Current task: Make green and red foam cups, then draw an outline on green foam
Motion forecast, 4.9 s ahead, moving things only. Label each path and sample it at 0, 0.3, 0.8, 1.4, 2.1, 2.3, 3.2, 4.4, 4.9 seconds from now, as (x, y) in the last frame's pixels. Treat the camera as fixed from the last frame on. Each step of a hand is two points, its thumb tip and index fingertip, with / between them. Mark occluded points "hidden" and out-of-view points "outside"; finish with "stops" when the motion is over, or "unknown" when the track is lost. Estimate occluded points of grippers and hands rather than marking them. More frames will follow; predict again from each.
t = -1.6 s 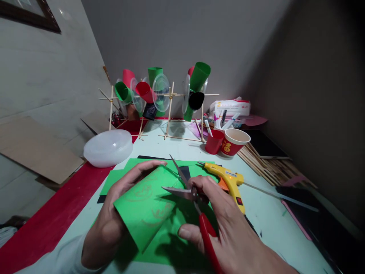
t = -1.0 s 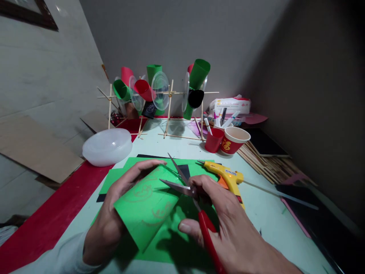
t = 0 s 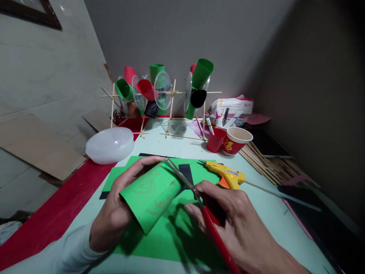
green foam cup: (151, 195) (149, 193) (150, 191) (153, 196) (157, 206) (156, 204) (149, 198) (155, 207) (155, 208)
red-handled scissors: (203, 206) (202, 205) (202, 205) (209, 201) (201, 208) (201, 207) (200, 206) (199, 209) (206, 203)
left hand: (161, 192)/(161, 162) (160, 185)/(161, 159) (165, 179)/(164, 159) (160, 180)/(163, 159) (169, 190)/(167, 163) (167, 187)/(166, 162) (161, 188)/(163, 157) (171, 197)/(168, 156) (170, 195)/(168, 156)
right hand: (187, 206)/(200, 214) (190, 206)/(205, 218) (192, 203)/(210, 217) (183, 201)/(196, 194) (178, 213)/(194, 206) (180, 210)/(201, 214) (186, 205)/(206, 221) (177, 214)/(204, 215) (188, 197)/(207, 212)

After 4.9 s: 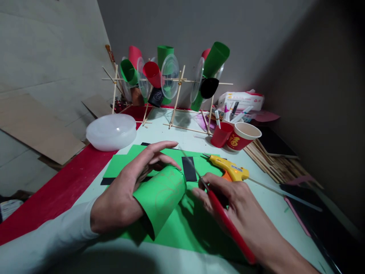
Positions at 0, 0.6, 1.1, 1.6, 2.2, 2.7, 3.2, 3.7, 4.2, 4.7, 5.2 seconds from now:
green foam cup: (161, 198) (174, 215) (178, 202) (166, 192) (163, 189) (164, 188) (165, 188) (163, 186) (165, 195) (164, 194) (165, 197)
red-handled scissors: (212, 196) (221, 179) (236, 174) (234, 169) (209, 195) (211, 194) (211, 194) (214, 188) (208, 196) (210, 197) (207, 197)
left hand: (177, 186)/(177, 145) (185, 213)/(206, 164) (180, 197)/(181, 160) (175, 177)/(174, 150) (171, 179)/(174, 149) (175, 182)/(176, 150) (172, 182)/(174, 151) (166, 175)/(171, 148) (170, 186)/(172, 150) (172, 181)/(167, 146) (176, 181)/(169, 146)
right hand: (193, 189)/(211, 205) (189, 190)/(200, 176) (203, 174)/(217, 170) (204, 172)/(216, 166) (187, 201)/(197, 190) (188, 196)/(207, 200) (192, 194)/(205, 204) (195, 190)/(210, 200) (185, 200)/(200, 199) (187, 202)/(201, 199) (184, 202)/(199, 200)

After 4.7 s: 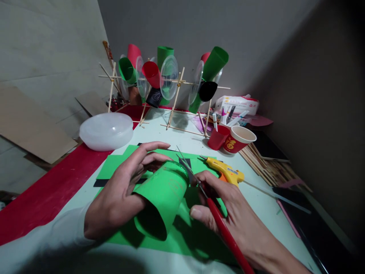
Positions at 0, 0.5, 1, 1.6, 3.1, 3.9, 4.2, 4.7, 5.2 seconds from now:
green foam cup: (161, 198) (162, 201) (160, 201) (155, 198) (148, 188) (148, 191) (142, 187) (137, 196) (142, 185)
red-handled scissors: (208, 200) (204, 200) (204, 200) (204, 204) (203, 202) (202, 204) (209, 195) (207, 191) (204, 185)
left hand: (170, 185)/(166, 148) (174, 184)/(167, 148) (175, 189)/(168, 148) (172, 178)/(168, 144) (153, 179)/(162, 135) (155, 182)/(164, 139) (146, 180)/(163, 138) (147, 186)/(167, 166) (154, 162)/(164, 142)
right hand: (185, 206)/(199, 202) (181, 205)/(196, 203) (185, 200)/(203, 209) (190, 205)/(211, 218) (191, 203)/(209, 218) (189, 201)/(210, 218) (192, 190)/(212, 206) (189, 192)/(205, 199) (203, 191)/(202, 170)

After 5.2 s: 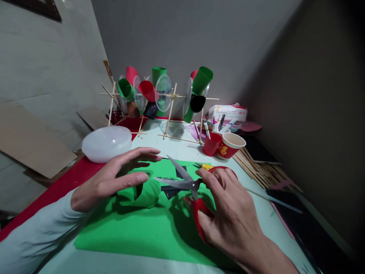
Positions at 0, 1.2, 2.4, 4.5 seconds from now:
green foam cup: (140, 193) (149, 193) stops
red-handled scissors: (197, 190) (208, 193) (209, 180) (197, 187)
left hand: (150, 171)/(159, 152) (181, 174)/(170, 149) (75, 265)/(89, 264) unknown
right hand: (196, 196)/(194, 176) (207, 192)/(205, 175) (204, 186)/(204, 171) (200, 192)/(195, 180)

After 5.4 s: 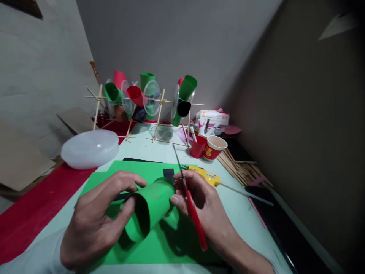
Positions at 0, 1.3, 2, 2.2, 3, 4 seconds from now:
green foam cup: (149, 207) (137, 210) (135, 221) (135, 220) (136, 219) (133, 216)
red-handled scissors: (187, 194) (190, 198) (181, 208) stops
left hand: (134, 194)/(139, 192) (138, 191)/(140, 165) (143, 201)/(143, 167) (142, 201)/(142, 167) (147, 206)/(144, 168) (145, 198)/(139, 160)
right hand: (169, 197)/(175, 182) (171, 198)/(177, 189) (163, 215)/(169, 195) (164, 215)/(170, 195) (165, 215)/(177, 210) (179, 214)/(177, 218)

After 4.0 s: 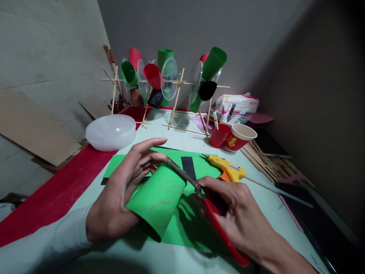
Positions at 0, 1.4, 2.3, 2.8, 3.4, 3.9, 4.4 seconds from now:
green foam cup: (157, 200) (177, 193) (169, 191) (169, 189) (170, 188) (160, 186) (160, 196)
red-handled scissors: (205, 198) (228, 168) (210, 194) (208, 191) (210, 190) (211, 185) (206, 196)
left hand: (170, 184)/(162, 143) (178, 193)/(178, 151) (166, 192)/(165, 148) (165, 194)/(166, 148) (171, 185)/(167, 148) (161, 188)/(166, 145) (172, 193)/(167, 148)
right hand: (202, 203)/(200, 207) (197, 181)/(208, 167) (190, 199)/(193, 177) (187, 190)/(193, 177) (195, 188)/(207, 197) (196, 185)/(206, 193) (184, 202)/(195, 192)

